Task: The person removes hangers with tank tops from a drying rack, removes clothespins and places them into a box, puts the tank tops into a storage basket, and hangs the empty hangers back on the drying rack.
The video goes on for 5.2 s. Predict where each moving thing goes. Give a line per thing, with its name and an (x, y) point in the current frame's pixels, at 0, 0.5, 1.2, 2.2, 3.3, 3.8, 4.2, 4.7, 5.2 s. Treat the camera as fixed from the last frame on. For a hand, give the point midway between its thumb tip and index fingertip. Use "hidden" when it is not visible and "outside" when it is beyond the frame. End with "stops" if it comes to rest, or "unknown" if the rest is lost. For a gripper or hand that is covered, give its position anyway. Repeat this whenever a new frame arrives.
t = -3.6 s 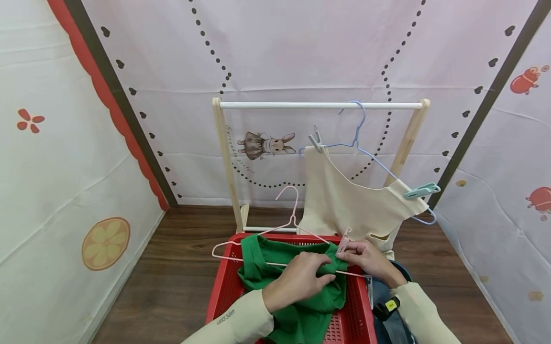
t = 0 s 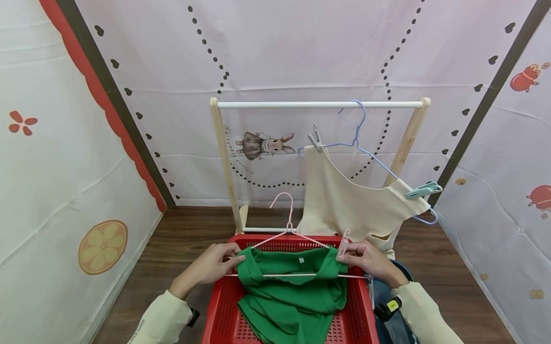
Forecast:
pink clothespin: (343, 246) (343, 245) (343, 247) (342, 245) (342, 248) (345, 241) (350, 239) (354, 240) (361, 246)
right hand: (327, 258) (328, 257) (328, 252) (329, 243) (329, 244) (332, 236) (335, 238) (340, 240) (346, 246)

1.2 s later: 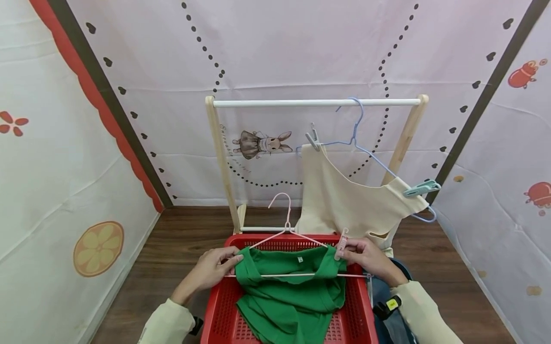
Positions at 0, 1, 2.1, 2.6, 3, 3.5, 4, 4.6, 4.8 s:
pink clothespin: (341, 246) (341, 244) (341, 246) (343, 240) (348, 238) (353, 239) (360, 245) (369, 253) (371, 256)
right hand: (326, 251) (328, 243) (328, 243) (330, 236) (333, 237) (338, 239) (345, 245) (353, 252) (355, 256)

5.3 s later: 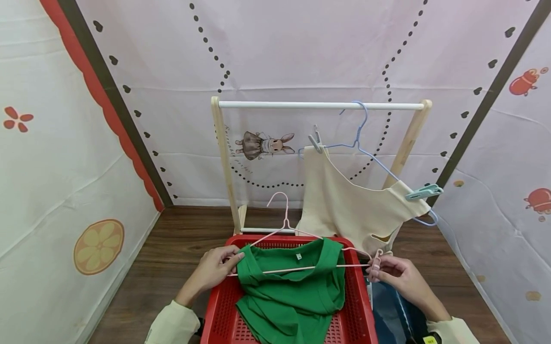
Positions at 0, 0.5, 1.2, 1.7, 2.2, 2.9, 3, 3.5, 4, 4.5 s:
pink clothespin: (376, 266) (380, 268) (384, 274) (384, 277) (385, 280) (382, 286) (382, 287) (378, 298) (382, 330) (382, 330)
right hand: (361, 267) (365, 273) (368, 275) (368, 280) (367, 283) (366, 287) (366, 288) (366, 289) (362, 286) (350, 282)

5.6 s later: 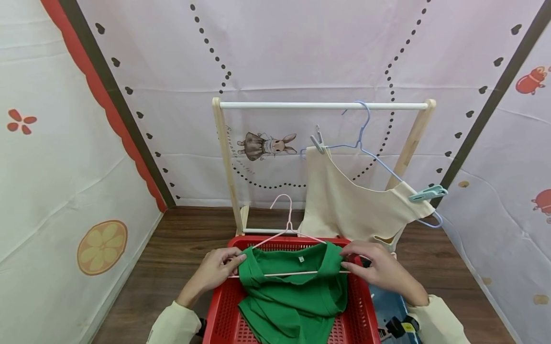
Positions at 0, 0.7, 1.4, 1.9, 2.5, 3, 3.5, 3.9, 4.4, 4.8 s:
pink wire hanger: (289, 231) (290, 232) (290, 233) (291, 234) (292, 236) (292, 236) (293, 237) (294, 237) (298, 238) (304, 238)
left hand: (233, 260) (233, 260) (233, 261) (234, 260) (235, 260) (235, 260) (236, 259) (234, 260) (225, 258) (223, 256)
right hand: (330, 258) (314, 241) (306, 241) (308, 248) (315, 257) (319, 257) (320, 257) (321, 256) (329, 258) (335, 260)

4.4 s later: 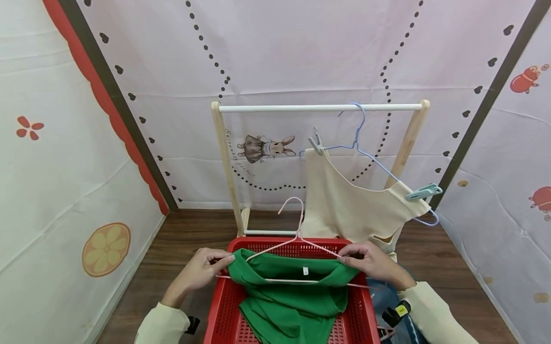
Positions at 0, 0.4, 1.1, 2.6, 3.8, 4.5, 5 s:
pink wire hanger: (298, 238) (303, 238) (310, 238) (322, 224) (315, 207) (304, 207) (306, 206)
right hand: (328, 258) (334, 260) (341, 256) (346, 252) (327, 247) (315, 244) (312, 241)

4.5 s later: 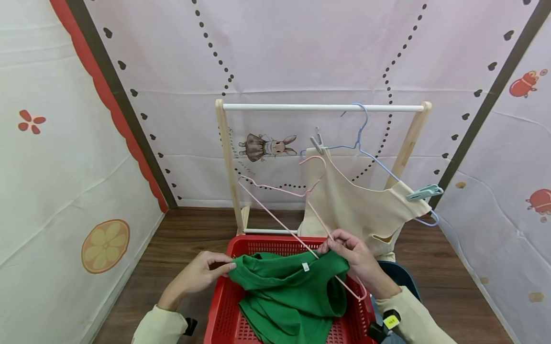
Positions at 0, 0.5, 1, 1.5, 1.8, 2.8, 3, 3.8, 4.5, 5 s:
pink wire hanger: (306, 205) (308, 205) (318, 201) (314, 195) (309, 188) (303, 186) (301, 182) (290, 177) (285, 180) (282, 181)
left hand: (227, 265) (226, 267) (229, 269) (226, 263) (218, 253) (223, 252) stops
right hand: (317, 243) (313, 240) (308, 236) (304, 228) (299, 223) (288, 201) (286, 196) (278, 185) (271, 180) (270, 185)

